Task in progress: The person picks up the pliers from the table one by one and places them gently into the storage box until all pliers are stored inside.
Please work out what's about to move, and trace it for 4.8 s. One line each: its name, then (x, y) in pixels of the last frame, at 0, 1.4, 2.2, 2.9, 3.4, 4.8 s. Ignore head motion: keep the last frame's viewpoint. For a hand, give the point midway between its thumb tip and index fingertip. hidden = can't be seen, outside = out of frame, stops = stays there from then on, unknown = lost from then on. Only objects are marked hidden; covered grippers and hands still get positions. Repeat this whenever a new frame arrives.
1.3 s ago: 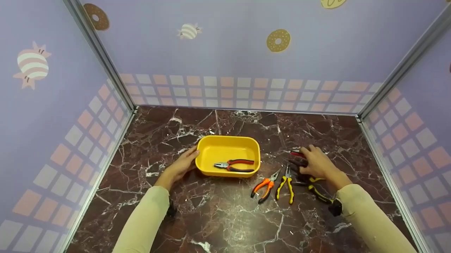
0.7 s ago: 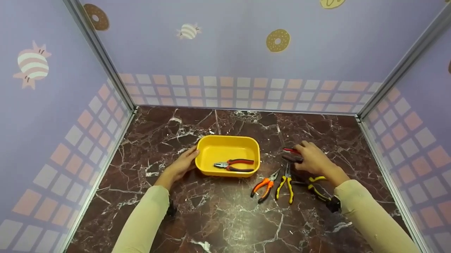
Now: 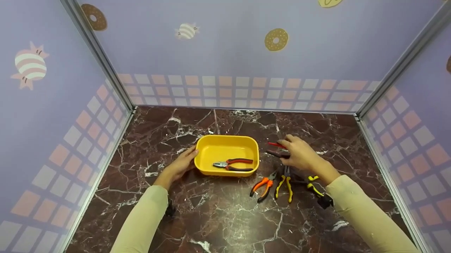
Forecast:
red and black pliers: (283, 152) (270, 152) (258, 153) (249, 154) (245, 155) (232, 157)
right hand: (276, 148) (262, 148) (251, 150) (242, 152) (240, 153) (228, 156)

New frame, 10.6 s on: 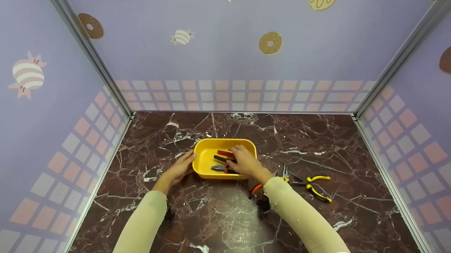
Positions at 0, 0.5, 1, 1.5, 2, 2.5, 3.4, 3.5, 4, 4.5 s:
right hand: (225, 153) (227, 154) (235, 154) (244, 153) (250, 155) (258, 157) (264, 160) (265, 160) (268, 162) (274, 165)

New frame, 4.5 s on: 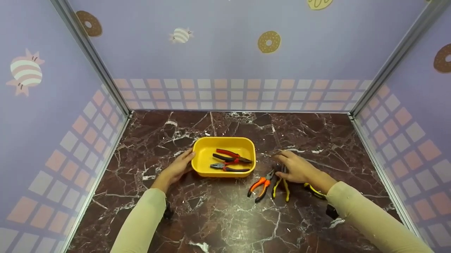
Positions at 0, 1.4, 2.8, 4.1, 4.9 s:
black and yellow long-nose pliers: (308, 186) (308, 186) (308, 186) (300, 179) (301, 180)
right hand: (272, 162) (286, 166) (303, 178) (310, 183) (312, 182)

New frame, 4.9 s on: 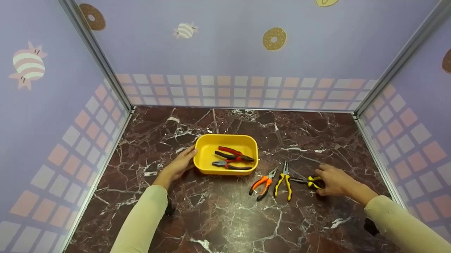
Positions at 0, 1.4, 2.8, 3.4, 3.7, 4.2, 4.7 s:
black and yellow long-nose pliers: (311, 182) (312, 178) (307, 173) (300, 170) (296, 169) (290, 167) (287, 162)
right hand: (315, 181) (316, 177) (310, 173) (303, 171) (300, 170) (293, 167) (290, 162)

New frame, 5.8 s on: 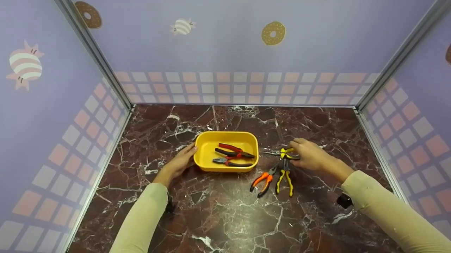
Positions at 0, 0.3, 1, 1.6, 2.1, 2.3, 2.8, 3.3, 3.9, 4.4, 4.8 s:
black and yellow long-nose pliers: (283, 153) (282, 152) (278, 152) (274, 155) (271, 155) (269, 156) (264, 154) (258, 155) (254, 155) (251, 155) (248, 155)
right hand: (286, 153) (284, 152) (281, 152) (277, 154) (271, 154) (270, 154) (266, 155) (260, 155) (256, 154) (253, 154) (250, 154)

